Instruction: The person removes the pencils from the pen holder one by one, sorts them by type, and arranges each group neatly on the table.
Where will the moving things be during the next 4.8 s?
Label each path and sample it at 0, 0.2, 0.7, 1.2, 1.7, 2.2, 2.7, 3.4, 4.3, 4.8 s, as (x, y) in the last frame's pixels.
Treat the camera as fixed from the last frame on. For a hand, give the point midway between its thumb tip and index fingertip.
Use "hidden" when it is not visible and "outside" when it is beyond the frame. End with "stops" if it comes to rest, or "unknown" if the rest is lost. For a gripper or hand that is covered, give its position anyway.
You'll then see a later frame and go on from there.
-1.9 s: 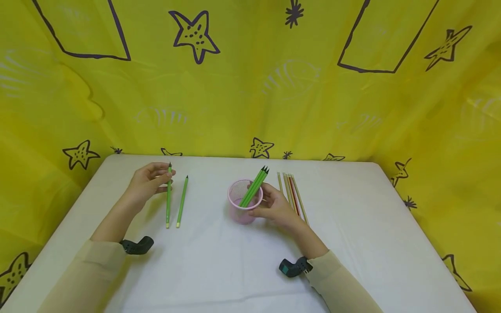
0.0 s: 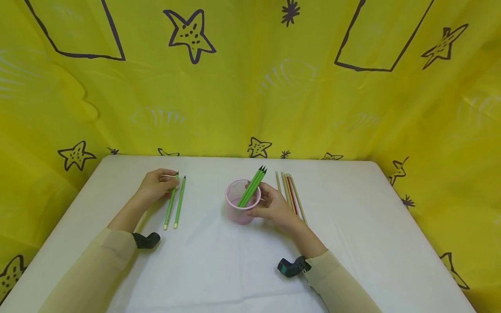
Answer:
green pencil: (250, 186) (250, 186) (250, 186) (250, 186) (250, 186) (250, 186) (250, 187) (245, 185) (228, 185) (222, 178)
left hand: (181, 178) (180, 178) (182, 174) (203, 170) (235, 170) (252, 171) (261, 172) (256, 174) (233, 169) (223, 161)

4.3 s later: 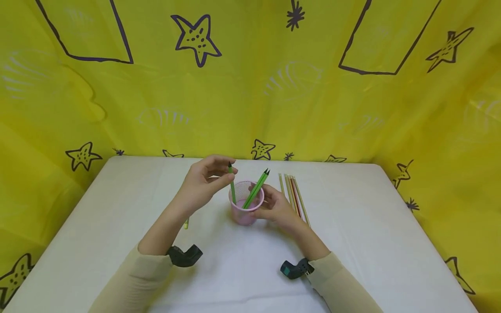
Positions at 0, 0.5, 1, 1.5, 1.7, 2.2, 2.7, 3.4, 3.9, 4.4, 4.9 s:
green pencil: (233, 186) (227, 180) (212, 181) (186, 185) (175, 187) (163, 191) (161, 195) (166, 197) (169, 200) (172, 202) (178, 203)
left hand: (238, 170) (228, 163) (215, 164) (188, 169) (176, 171) (161, 173) (163, 174) (170, 174) (173, 177) (177, 179) (178, 179)

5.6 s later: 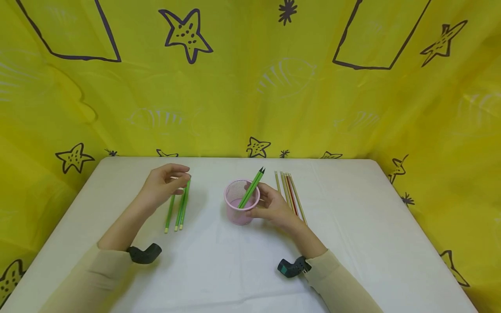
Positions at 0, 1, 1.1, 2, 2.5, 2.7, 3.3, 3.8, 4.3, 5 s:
green pencil: (251, 188) (251, 188) (251, 188) (250, 188) (249, 188) (248, 188) (243, 184) (238, 180) (232, 179) (218, 173)
left hand: (192, 175) (249, 176) (251, 175) (261, 174) (260, 172) (257, 171) (249, 165) (242, 160) (235, 162) (216, 156)

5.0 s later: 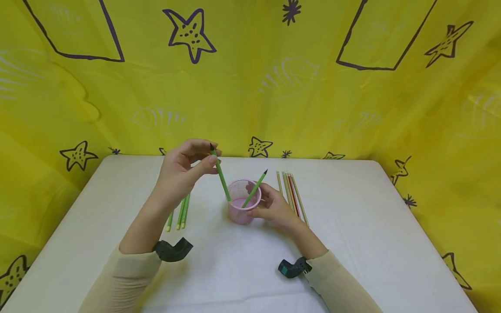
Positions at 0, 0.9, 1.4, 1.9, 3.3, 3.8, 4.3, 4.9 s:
green pencil: (221, 173) (188, 170) (176, 181) (170, 183) (159, 193) (158, 196) (158, 199) (171, 204)
left hand: (219, 155) (182, 159) (182, 164) (175, 162) (162, 170) (162, 173) (165, 177) (165, 177)

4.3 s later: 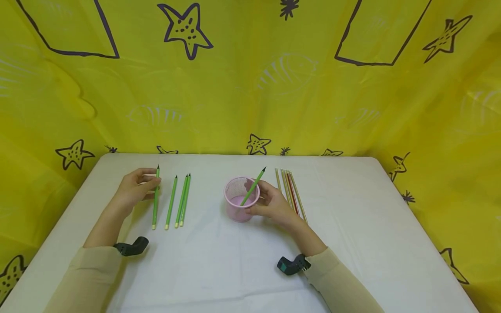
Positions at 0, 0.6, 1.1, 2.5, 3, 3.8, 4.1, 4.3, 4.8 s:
green pencil: (156, 197) (170, 202) stops
left hand: (162, 175) (163, 175) (178, 171) (253, 175) (261, 176) (267, 183) (265, 182) (263, 180) (256, 173)

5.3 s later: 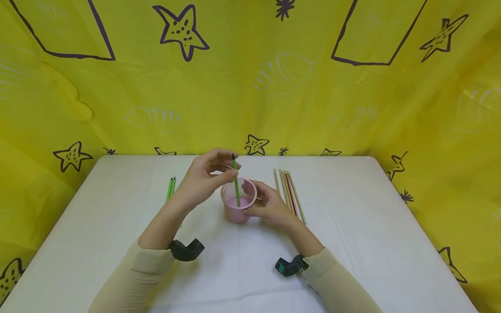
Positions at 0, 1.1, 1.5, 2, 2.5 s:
green pencil: (236, 182) (188, 182) (171, 192) (156, 197) (155, 201)
left hand: (240, 166) (188, 166) (173, 175) (158, 177) (159, 178)

